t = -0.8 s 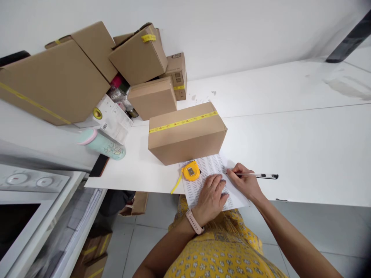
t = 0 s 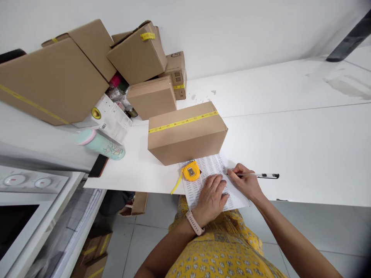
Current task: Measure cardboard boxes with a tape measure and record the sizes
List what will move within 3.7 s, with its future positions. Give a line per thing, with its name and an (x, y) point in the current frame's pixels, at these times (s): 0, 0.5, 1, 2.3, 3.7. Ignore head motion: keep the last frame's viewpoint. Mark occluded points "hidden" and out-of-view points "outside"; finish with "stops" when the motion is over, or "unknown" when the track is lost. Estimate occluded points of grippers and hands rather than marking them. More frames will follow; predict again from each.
black and white pen: (256, 175) (256, 175) (256, 175) (257, 174) (263, 177)

